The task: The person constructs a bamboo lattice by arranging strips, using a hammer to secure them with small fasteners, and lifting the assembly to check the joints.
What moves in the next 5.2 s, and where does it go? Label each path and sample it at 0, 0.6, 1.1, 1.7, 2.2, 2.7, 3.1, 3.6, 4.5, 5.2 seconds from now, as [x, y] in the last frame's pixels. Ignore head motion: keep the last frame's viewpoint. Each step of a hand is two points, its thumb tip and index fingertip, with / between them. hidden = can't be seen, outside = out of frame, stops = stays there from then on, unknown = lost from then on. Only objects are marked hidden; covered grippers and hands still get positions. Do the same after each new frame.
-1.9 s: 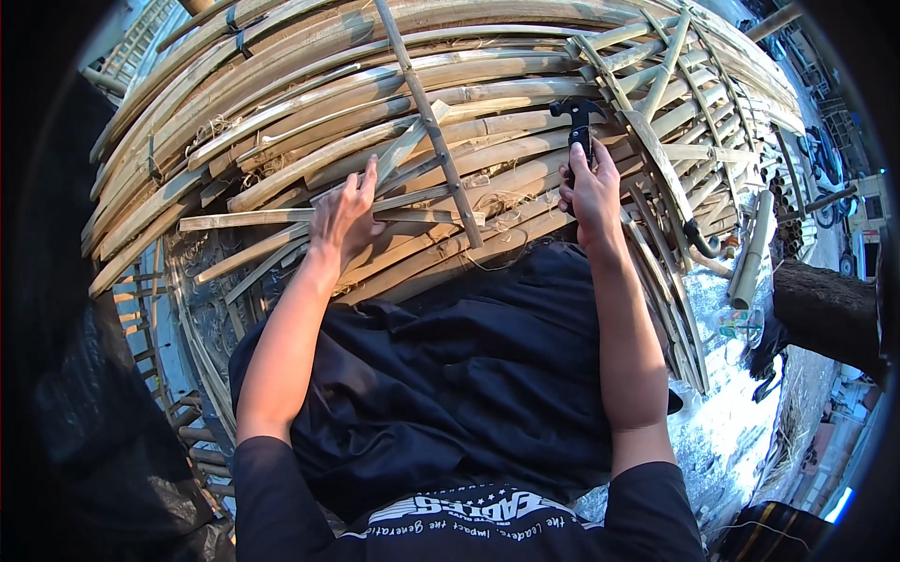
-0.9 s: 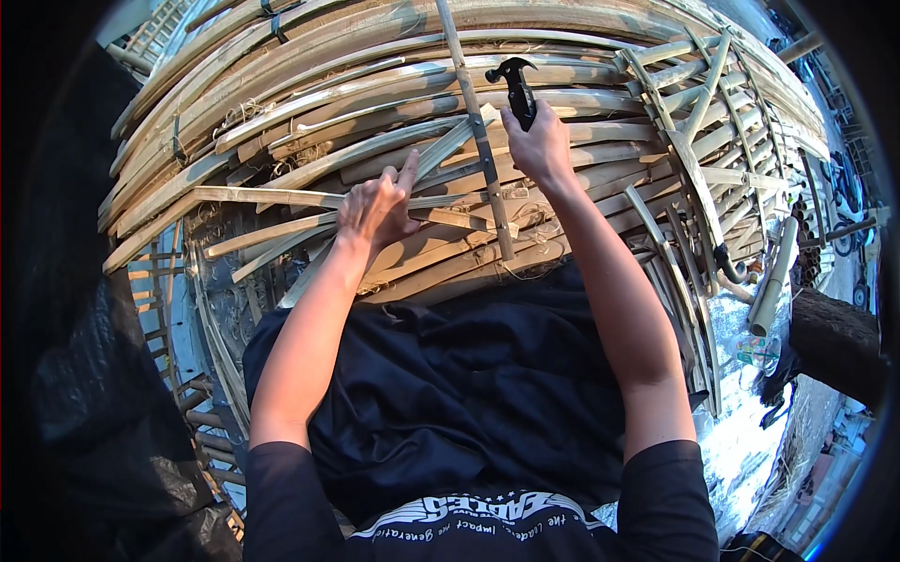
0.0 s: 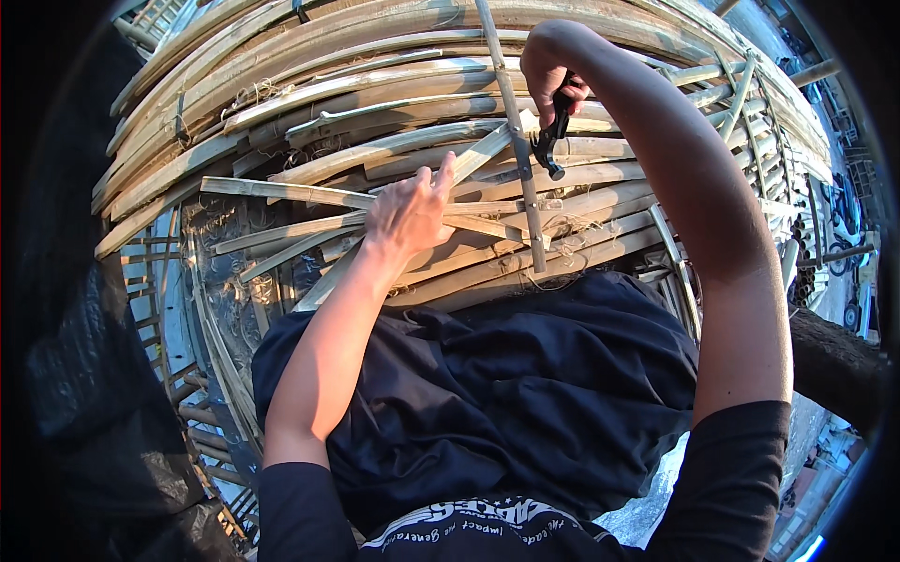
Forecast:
small black claw hammer: [557, 124] [532, 103] [532, 108] [550, 120] [574, 106] [658, 151] [665, 263] [658, 253] [648, 259] [775, 552]
fan-shaped bamboo strip lattice: [461, 202] [463, 204] [464, 202] [465, 207] [468, 204] [463, 190] [441, 174] [356, 175] [191, 337] [273, 346]
left hand: [442, 227]/[448, 154] [444, 227]/[447, 155] [440, 215]/[447, 154] [439, 231]/[451, 156] [445, 226]/[456, 148] [415, 199]/[436, 129] [395, 194]/[432, 100] [297, 265]/[309, 165] [298, 461]/[315, 310] [351, 445]/[321, 402]
right hand: [538, 120]/[558, 110] [512, 81]/[530, 72] [500, 37]/[514, 73] [545, 51]/[551, 86] [584, 43]/[575, 71] [658, 84]/[655, 111] [689, 205]/[685, 233] [671, 194]/[665, 227] [651, 196]/[646, 229] unknown

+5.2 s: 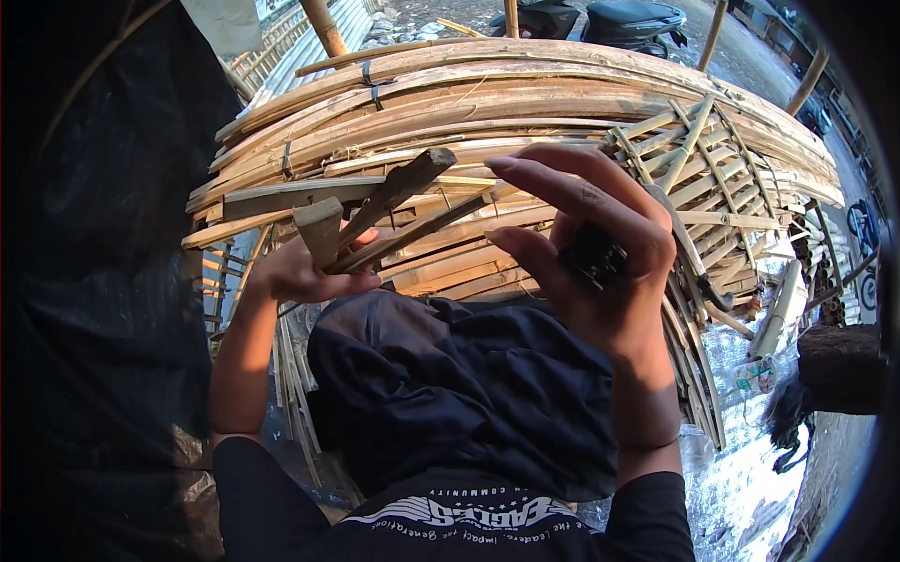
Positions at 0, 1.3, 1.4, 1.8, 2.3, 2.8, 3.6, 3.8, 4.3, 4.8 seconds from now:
small black claw hammer: [591, 260] [565, 376] [565, 379] [563, 379] [562, 376] [567, 369] [566, 373] [577, 398] [559, 398] [556, 401]
fan-shaped bamboo strip lattice: [363, 225] [415, 343] [417, 343] [421, 346] [421, 343] [429, 343] [430, 346] [443, 358] [448, 369] [451, 378]
left hand: [379, 287]/[371, 268] [385, 345]/[415, 285] [382, 344]/[414, 284] [391, 345]/[416, 285] [386, 341]/[411, 286] [404, 353]/[420, 285] [415, 351]/[427, 287] [417, 356]/[436, 298] [428, 376]/[447, 312] [430, 378]/[448, 319]
right hand: [509, 234]/[514, 171] [492, 393]/[517, 382] [494, 398]/[519, 388] [493, 409]/[520, 398] [492, 405]/[522, 395] [497, 398]/[528, 385] [498, 392]/[509, 374] [536, 378]/[505, 342] [536, 384]/[492, 348] [535, 394]/[498, 354]

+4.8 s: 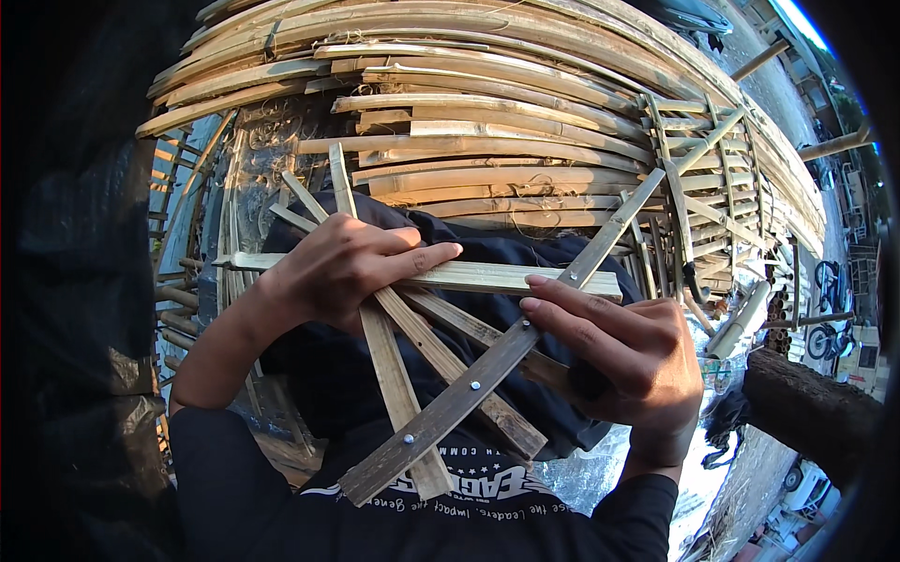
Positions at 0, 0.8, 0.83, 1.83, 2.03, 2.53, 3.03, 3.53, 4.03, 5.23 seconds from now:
small black claw hammer: [593, 372] [743, 196] [748, 194] [813, 289] [813, 302] [807, 271] [808, 237] [807, 249] [796, 251] [825, 138]
fan-shaped bamboo strip lattice: [458, 320] [509, 129] [512, 124] [580, 139] [572, 150] [575, 162] [578, 184] [580, 191] [577, 193] [573, 201]
left hand: [421, 313]/[459, 244] [442, 197]/[430, 185] [441, 196]/[427, 183] [421, 240]/[399, 210] [415, 249]/[393, 222] [439, 245]/[392, 237] [461, 247]/[439, 230] [461, 141]/[474, 197] [446, 90]/[468, 209] [444, 267]/[482, 218]
right hand: [561, 356]/[539, 305] [655, 200]/[668, 126] [664, 199]/[674, 125] [771, 223]/[758, 176] [791, 235]/[758, 222] [810, 154]/[730, 112] [749, 152]/[743, 86] [755, 155]/[734, 106] [764, 144]/[723, 97] outside

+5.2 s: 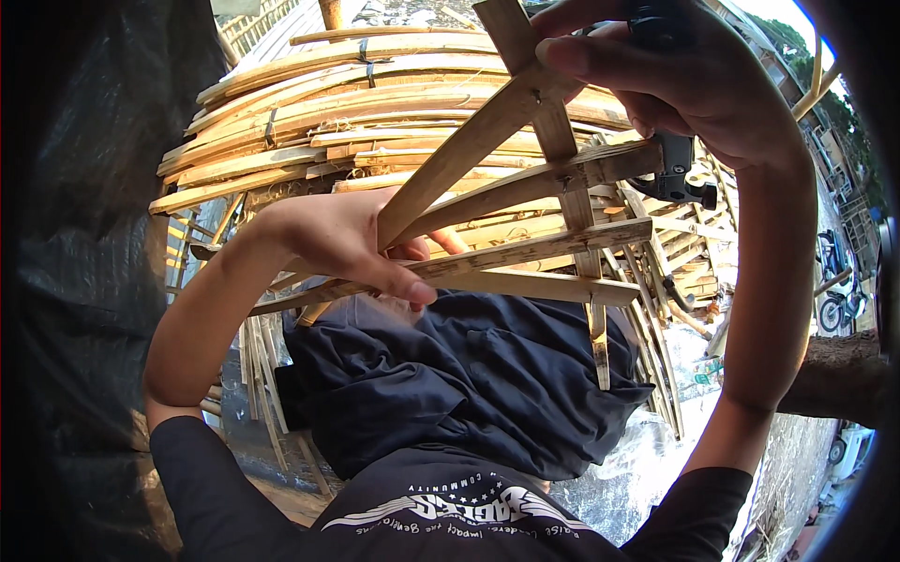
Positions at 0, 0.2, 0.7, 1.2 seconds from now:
small black claw hammer: [669, 119] [671, 132] [764, 196] [610, 281]
fan-shaped bamboo strip lattice: [492, 236] [485, 234] [430, 145] [366, 177]
left hand: [421, 298]/[447, 265] [408, 298]/[431, 273] [363, 223]/[394, 192] [314, 195]/[329, 145]
right hand: [543, 62]/[537, 50] [565, 30]/[558, 46] [830, 121]/[773, 84] [655, 235]/[634, 232]

